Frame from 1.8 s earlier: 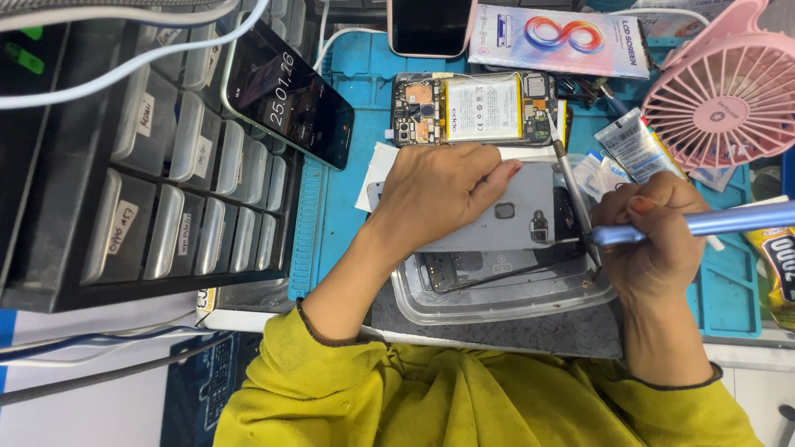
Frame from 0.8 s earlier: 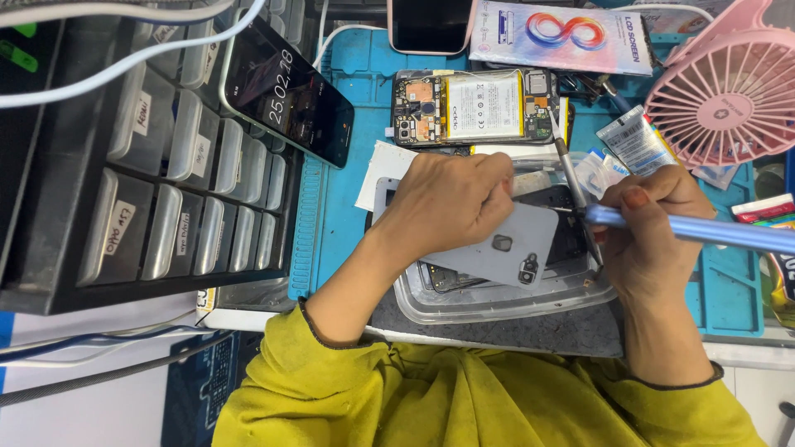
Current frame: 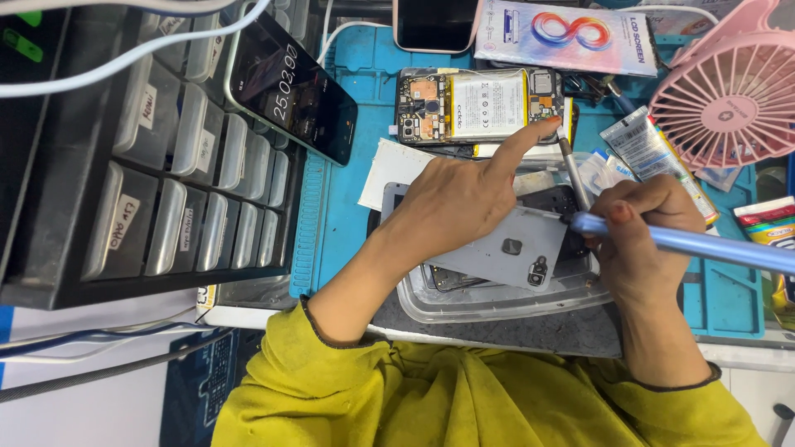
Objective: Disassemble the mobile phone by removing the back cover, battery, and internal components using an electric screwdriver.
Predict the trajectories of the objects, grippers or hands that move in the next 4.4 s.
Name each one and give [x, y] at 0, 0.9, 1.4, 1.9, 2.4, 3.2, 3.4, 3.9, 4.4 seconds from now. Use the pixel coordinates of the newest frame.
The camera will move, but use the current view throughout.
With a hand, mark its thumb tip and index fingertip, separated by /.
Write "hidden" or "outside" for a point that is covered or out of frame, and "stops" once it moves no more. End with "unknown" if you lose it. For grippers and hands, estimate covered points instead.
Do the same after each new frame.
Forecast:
grey phone back cover: [491, 242] [481, 249] [522, 175] [520, 134] [535, 130] [529, 126] [526, 122] [529, 120] [534, 122]
blue electric screwdriver: [696, 245] [669, 211] [698, 221] [697, 250] [711, 233] [700, 231] [703, 231] [701, 232] [705, 237]
left hand: [503, 187]/[546, 121] [511, 172]/[540, 107] [474, 111]/[428, 47] [545, 193]/[527, 128] [521, 178]/[530, 150] [510, 175]/[518, 149] stops
right hand: [617, 207]/[629, 220] [573, 213]/[565, 234] [659, 179]/[626, 190] [643, 199]/[630, 196] [700, 186]/[645, 199] [654, 190]/[639, 207] [659, 191]/[645, 207] [656, 192]/[640, 209] [663, 196]/[654, 212]

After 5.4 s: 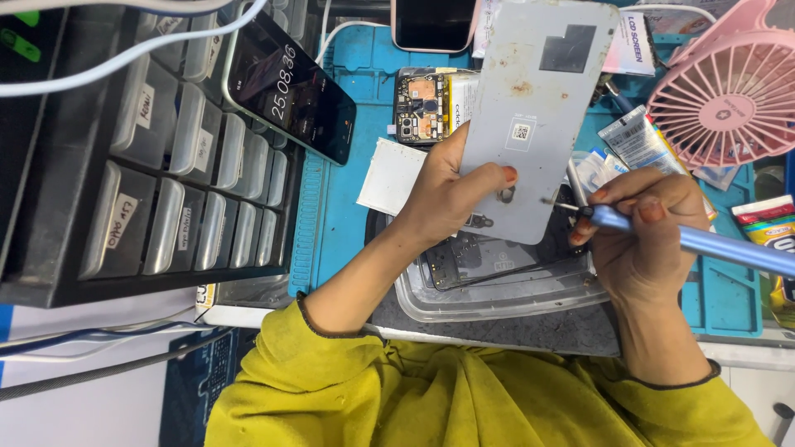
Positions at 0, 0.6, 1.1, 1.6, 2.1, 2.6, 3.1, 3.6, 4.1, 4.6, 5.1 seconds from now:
grey phone back cover: [532, 123] [535, 128] [533, 126] [532, 126] [530, 127] [531, 130] [536, 131] [527, 128] [507, 121] [513, 151] [515, 141]
blue electric screwdriver: [696, 240] [702, 238] [698, 237] [698, 238] [697, 238] [697, 240] [695, 241] [700, 238] [702, 208] [700, 186] [706, 184]
left hand: [509, 173]/[517, 146] [509, 178]/[520, 151] [509, 175]/[519, 149] [508, 174]/[518, 148] [509, 176]/[518, 153] [509, 177]/[520, 153] [510, 179]/[519, 154] [508, 174]/[519, 153] [487, 157]/[505, 133] [484, 168]/[485, 121] [527, 189]/[547, 184]
right hand: [644, 203]/[629, 214] [657, 196]/[644, 211] [654, 200]/[642, 211] [645, 201]/[628, 213] [639, 200]/[620, 211] [641, 200]/[624, 211] [635, 203]/[621, 209] [640, 197]/[618, 208] [686, 195]/[685, 172] [742, 171]/[733, 110] [746, 170]/[718, 106]

